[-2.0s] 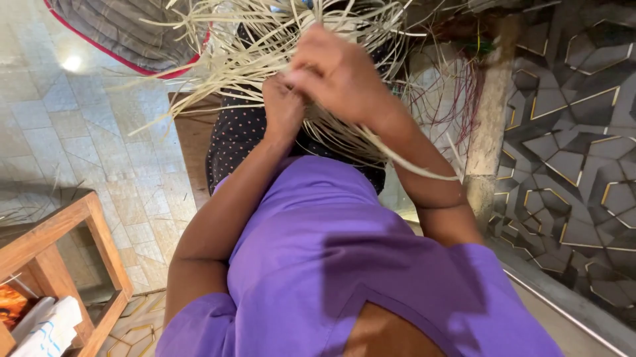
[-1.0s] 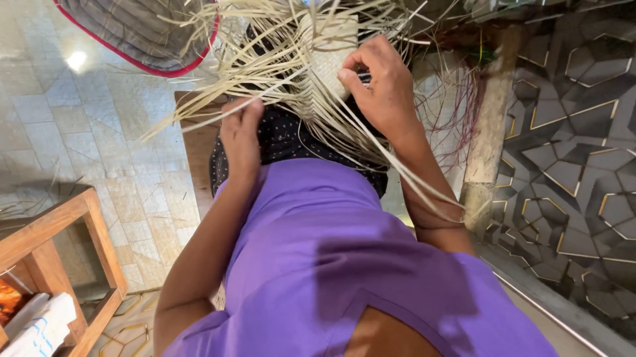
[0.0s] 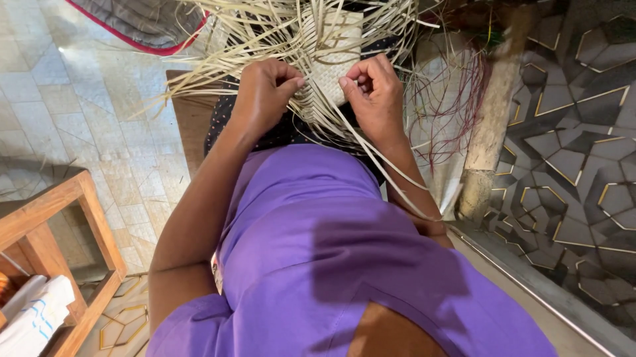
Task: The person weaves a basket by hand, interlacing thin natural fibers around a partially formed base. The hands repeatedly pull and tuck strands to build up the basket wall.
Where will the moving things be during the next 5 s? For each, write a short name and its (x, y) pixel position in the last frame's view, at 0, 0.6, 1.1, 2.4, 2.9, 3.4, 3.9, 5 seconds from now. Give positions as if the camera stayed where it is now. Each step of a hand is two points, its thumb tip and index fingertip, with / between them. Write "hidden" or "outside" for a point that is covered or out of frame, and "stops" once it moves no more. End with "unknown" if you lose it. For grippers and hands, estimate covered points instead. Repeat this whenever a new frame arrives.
partly woven straw basket: (330, 58) (322, 42) (313, 42) (307, 49) (302, 62) (312, 42) (312, 41) (316, 52)
left hand: (303, 78)/(303, 86) (302, 86)/(299, 100) (300, 87)/(298, 97) (297, 84)/(297, 94) (291, 85)/(297, 90) (292, 76)/(293, 84) (295, 68)/(296, 75) (298, 70)/(301, 68)
right hand: (344, 79)/(351, 82) (308, 75)/(299, 67) (286, 64)/(294, 66) (283, 66)/(292, 71) (267, 43)/(260, 33) (290, 64)/(292, 57) (301, 92)/(298, 97) (295, 63)/(294, 56)

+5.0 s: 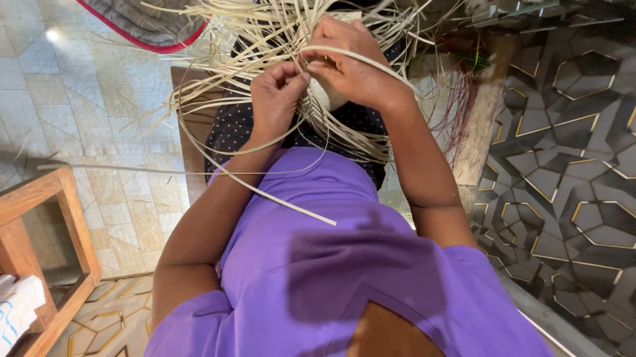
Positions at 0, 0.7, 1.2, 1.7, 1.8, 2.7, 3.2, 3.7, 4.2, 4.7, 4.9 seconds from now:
partly woven straw basket: (326, 60) (336, 52) (332, 58) (331, 49) (330, 49) (351, 66) (339, 60) (341, 52) stops
left hand: (306, 76)/(309, 75) (310, 79)/(313, 90) (314, 68)/(304, 88) (325, 74)/(315, 91) (322, 69)/(315, 66) (336, 81)/(334, 89) (326, 69)/(320, 88) (301, 67)/(303, 76) (322, 77)/(317, 88) (313, 86)/(312, 94) (319, 84)/(316, 95)
right hand: (306, 68)/(306, 61) (333, 90)/(326, 89) (631, 201)/(601, 180) (332, 75)/(330, 72) (328, 72)/(327, 63) (203, 200)/(195, 202) (198, 216)/(191, 207) (351, 80)/(351, 78) (350, 87)/(354, 86) (351, 90)/(357, 88) (351, 80)/(352, 80)

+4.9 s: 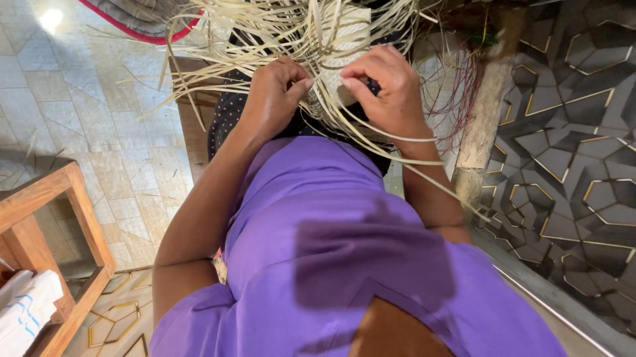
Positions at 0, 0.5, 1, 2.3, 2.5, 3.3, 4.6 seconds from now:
partly woven straw basket: (336, 50) (328, 41) (330, 42) (327, 34) (330, 35) (334, 39) (328, 49)
left hand: (312, 80)/(310, 92) (302, 88)/(309, 88) (311, 86)/(312, 87) (307, 76)/(305, 88) (304, 71)/(309, 82) (309, 72)/(310, 84) (303, 77)/(301, 87)
right hand: (344, 76)/(345, 76) (285, 69)/(302, 72) (316, 118)/(328, 129) (302, 60)/(321, 64) (313, 91)/(323, 88) (309, 53)/(326, 68) (332, 138)/(358, 133)

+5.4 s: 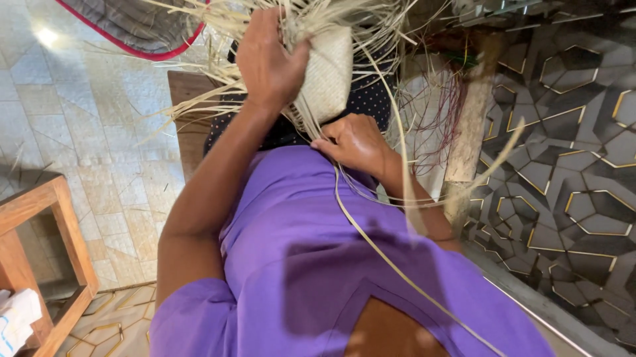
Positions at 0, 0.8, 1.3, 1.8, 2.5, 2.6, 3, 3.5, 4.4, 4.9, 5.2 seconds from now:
partly woven straw basket: (322, 69) (312, 68) (314, 66) (303, 69) (312, 68) (312, 66) (308, 72) (298, 61) (319, 73) (318, 73) (309, 69)
left hand: (306, 35)/(287, 25) (282, 89)/(276, 99) (309, 94)/(298, 103) (297, 87)/(283, 90) (291, 88)/(294, 100) (292, 87)/(290, 97) (297, 84)/(296, 94) (252, 83)/(262, 71) (293, 88)/(295, 95) (290, 99)/(288, 108) (284, 100)/(287, 109)
right hand: (313, 142)/(333, 146) (309, 147)/(326, 146) (414, 206)/(406, 184) (302, 76)/(287, 77) (226, 132)/(234, 137) (196, 178)/(197, 183) (200, 199)/(210, 203) (306, 51)/(308, 19) (337, 88)/(356, 60) (340, 79)/(355, 48) (274, 82)/(274, 71)

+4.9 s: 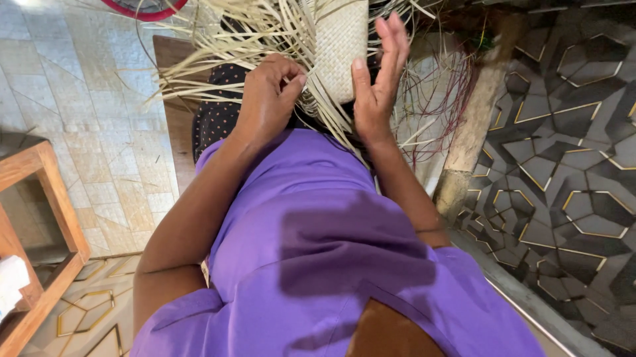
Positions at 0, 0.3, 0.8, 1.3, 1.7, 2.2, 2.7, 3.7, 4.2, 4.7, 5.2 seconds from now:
partly woven straw basket: (336, 50) (326, 44) (327, 37) (325, 41) (337, 37) (319, 62) (321, 54) (339, 40) (343, 41) (335, 48) (330, 54)
left hand: (302, 77)/(299, 87) (295, 78)/(298, 89) (297, 75)/(302, 77) (301, 72)/(305, 73) (309, 72)/(312, 81) (306, 67)/(308, 83) (305, 75)/(296, 87) (313, 76)/(314, 84) (321, 73)/(317, 85) (311, 77)/(311, 88) (307, 67)/(305, 74)
right hand: (360, 58)/(381, 22) (286, 58)/(287, 45) (299, 96)/(302, 99) (332, 87)/(335, 110) (324, 94)/(334, 96) (278, 40)/(291, 60) (288, 26)/(286, 43) (328, 87)/(339, 87) (326, 89)/(336, 103) (307, 47)/(328, 55) (323, 50)/(316, 48)

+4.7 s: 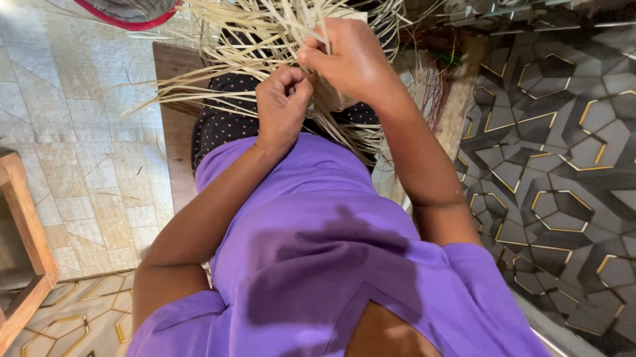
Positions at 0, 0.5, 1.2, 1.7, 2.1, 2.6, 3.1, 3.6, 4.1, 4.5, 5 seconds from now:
partly woven straw basket: (330, 55) (325, 60) (318, 53) (324, 48) (325, 47) (323, 55) (323, 57) (324, 52) (323, 51) (311, 54) (326, 53)
left hand: (306, 82)/(306, 92) (303, 72)/(301, 78) (293, 64)/(295, 75) (303, 65)/(304, 75) (306, 60)/(299, 81) (277, 26)/(270, 40) unknown
right hand: (304, 53)/(324, 60) (318, 57)/(313, 54) (292, 47)/(314, 47) (387, 80)/(322, 119) (469, 103)/(448, 142) (318, 131)/(333, 141) (319, 133)/(341, 143) (340, 144)/(361, 144) (365, 81)/(356, 71) (310, 56)/(296, 57) (203, 138)/(213, 139)

